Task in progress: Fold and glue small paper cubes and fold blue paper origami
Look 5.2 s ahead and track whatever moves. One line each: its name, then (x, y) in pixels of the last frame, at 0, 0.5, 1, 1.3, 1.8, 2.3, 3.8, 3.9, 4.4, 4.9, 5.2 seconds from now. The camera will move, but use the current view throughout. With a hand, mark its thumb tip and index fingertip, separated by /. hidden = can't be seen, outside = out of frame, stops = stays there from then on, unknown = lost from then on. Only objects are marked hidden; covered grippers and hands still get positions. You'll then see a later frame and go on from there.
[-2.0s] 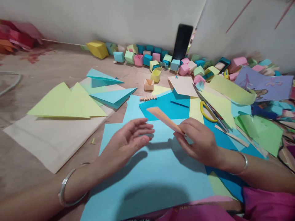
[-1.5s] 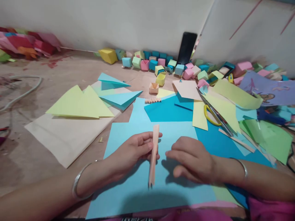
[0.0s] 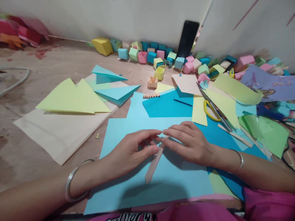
peach paper strip: (156, 160) (165, 138) (160, 137) (158, 138) (159, 139) (159, 135) stops
left hand: (159, 146)/(162, 134) (156, 152)/(162, 139) (148, 139)/(158, 130) (148, 141)/(149, 146) (154, 146)/(153, 146) (153, 139)/(147, 142) (152, 137)/(143, 141) (152, 137)/(143, 141) (149, 135)/(142, 135) (150, 144)/(152, 146) (150, 145)/(154, 144)
right hand: (171, 144)/(163, 142) (176, 133)/(168, 133) (170, 141)/(166, 130) (170, 141)/(166, 142) (169, 138)/(172, 139) (169, 136)/(172, 139) (172, 138)/(174, 141) (173, 138)/(175, 141) (172, 140)/(166, 139) (172, 148)/(171, 149) (167, 148)/(161, 143)

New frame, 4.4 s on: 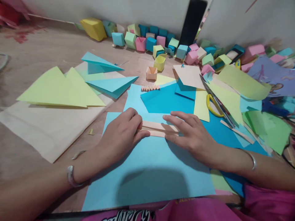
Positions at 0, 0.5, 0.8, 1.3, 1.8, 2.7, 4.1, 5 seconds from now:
left hand: (147, 131)/(140, 131) (148, 141)/(150, 143) (148, 142)/(152, 141) (142, 144)/(147, 143) (127, 147)/(134, 151) (150, 128)/(150, 129) (147, 133)/(147, 136) (142, 135)/(144, 140)
right hand: (172, 136)/(166, 136) (172, 145)/(171, 146) (167, 145)/(160, 139) (172, 145)/(173, 146) (183, 147)/(182, 149) (174, 127)/(176, 132) (172, 136)/(174, 139) (174, 136)/(176, 138)

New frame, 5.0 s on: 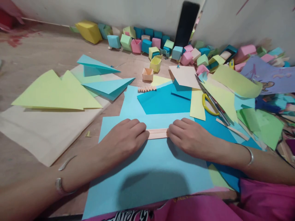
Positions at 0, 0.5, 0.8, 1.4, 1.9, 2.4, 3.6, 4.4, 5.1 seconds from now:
peach paper strip: (157, 134) (156, 134) (157, 133) (155, 133) (156, 133) (157, 131) (158, 141) (158, 139) (163, 104)
left hand: (139, 136)/(142, 140) (152, 154)/(152, 132) (149, 153)/(146, 138) (149, 153)/(145, 139) (140, 141)/(127, 144) (143, 134)/(144, 136) (150, 144)/(155, 142) (150, 142)/(146, 140) (142, 123)/(135, 133)
right hand: (171, 136)/(173, 138) (160, 149)/(157, 127) (165, 145)/(169, 132) (161, 155)/(162, 133) (167, 142)/(171, 139) (172, 133)/(172, 135) (164, 139)/(164, 141) (175, 135)/(172, 140) (175, 111)/(172, 117)

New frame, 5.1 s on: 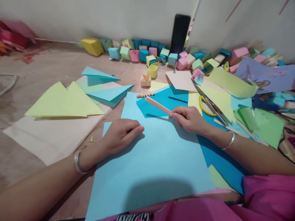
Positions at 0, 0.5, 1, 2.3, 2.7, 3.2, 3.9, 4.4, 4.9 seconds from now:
peach paper strip: (161, 107) (162, 105) (164, 105) (162, 154) (164, 142) (162, 137) (157, 134) (159, 134) (160, 135)
left hand: (141, 127)/(136, 137) (171, 209)/(183, 188) unknown
right hand: (173, 114)/(170, 119) (171, 112)/(169, 118) (171, 113)/(170, 119) (170, 158)/(162, 158) (171, 145)/(168, 147) (172, 133)/(172, 138) (165, 138)/(161, 131) (165, 134)/(165, 136) (166, 134)/(167, 137)

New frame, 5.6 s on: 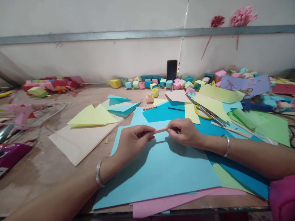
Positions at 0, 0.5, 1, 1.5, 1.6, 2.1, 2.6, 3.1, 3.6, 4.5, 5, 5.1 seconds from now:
peach paper strip: (160, 131) (159, 133) (161, 138) (161, 137) (161, 137) (162, 137) (162, 137) (162, 139) (163, 139) (157, 134) (159, 133) (160, 133)
left hand: (154, 133)/(156, 132) (152, 135)/(156, 134) (159, 140)/(161, 140) (159, 140)/(161, 137) (159, 140)/(161, 138) (161, 142)/(163, 143) (161, 142)/(163, 143) (163, 146)/(164, 149) (166, 144)/(169, 148) (163, 139)/(165, 129) (160, 134)/(162, 137) (160, 134)/(162, 137)
right hand: (170, 130)/(169, 134) (165, 137)/(158, 135) (165, 139)/(164, 141) (167, 136)/(166, 140) (168, 135)/(168, 139) (167, 135)/(168, 138) (167, 135)/(169, 138) (167, 136)/(168, 140) (165, 138)/(171, 145) (165, 140)/(158, 125) (165, 139)/(154, 130) (165, 138)/(155, 132)

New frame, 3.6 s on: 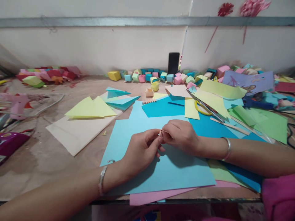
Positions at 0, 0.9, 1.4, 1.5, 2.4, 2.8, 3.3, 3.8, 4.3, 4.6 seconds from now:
peach paper strip: (161, 133) (155, 127) (158, 126) (158, 126) (162, 132) (165, 141) (164, 142) (159, 136) (164, 151) (158, 130)
left hand: (164, 138)/(167, 141) (161, 133)/(163, 123) (158, 128)/(160, 131) (158, 128)/(160, 131) (166, 133)/(164, 145) (167, 138)/(167, 147) (169, 143)/(165, 147) (161, 141)/(160, 147) (165, 144)/(162, 155) (158, 127)/(156, 137)
right hand: (163, 132)/(169, 139) (163, 134)/(156, 119) (163, 133)/(152, 124) (163, 132)/(153, 126) (161, 136)/(162, 132) (167, 137)/(167, 137) (166, 136)/(164, 140) (162, 137)/(164, 141) (166, 145)/(168, 155) (159, 135)/(164, 141)

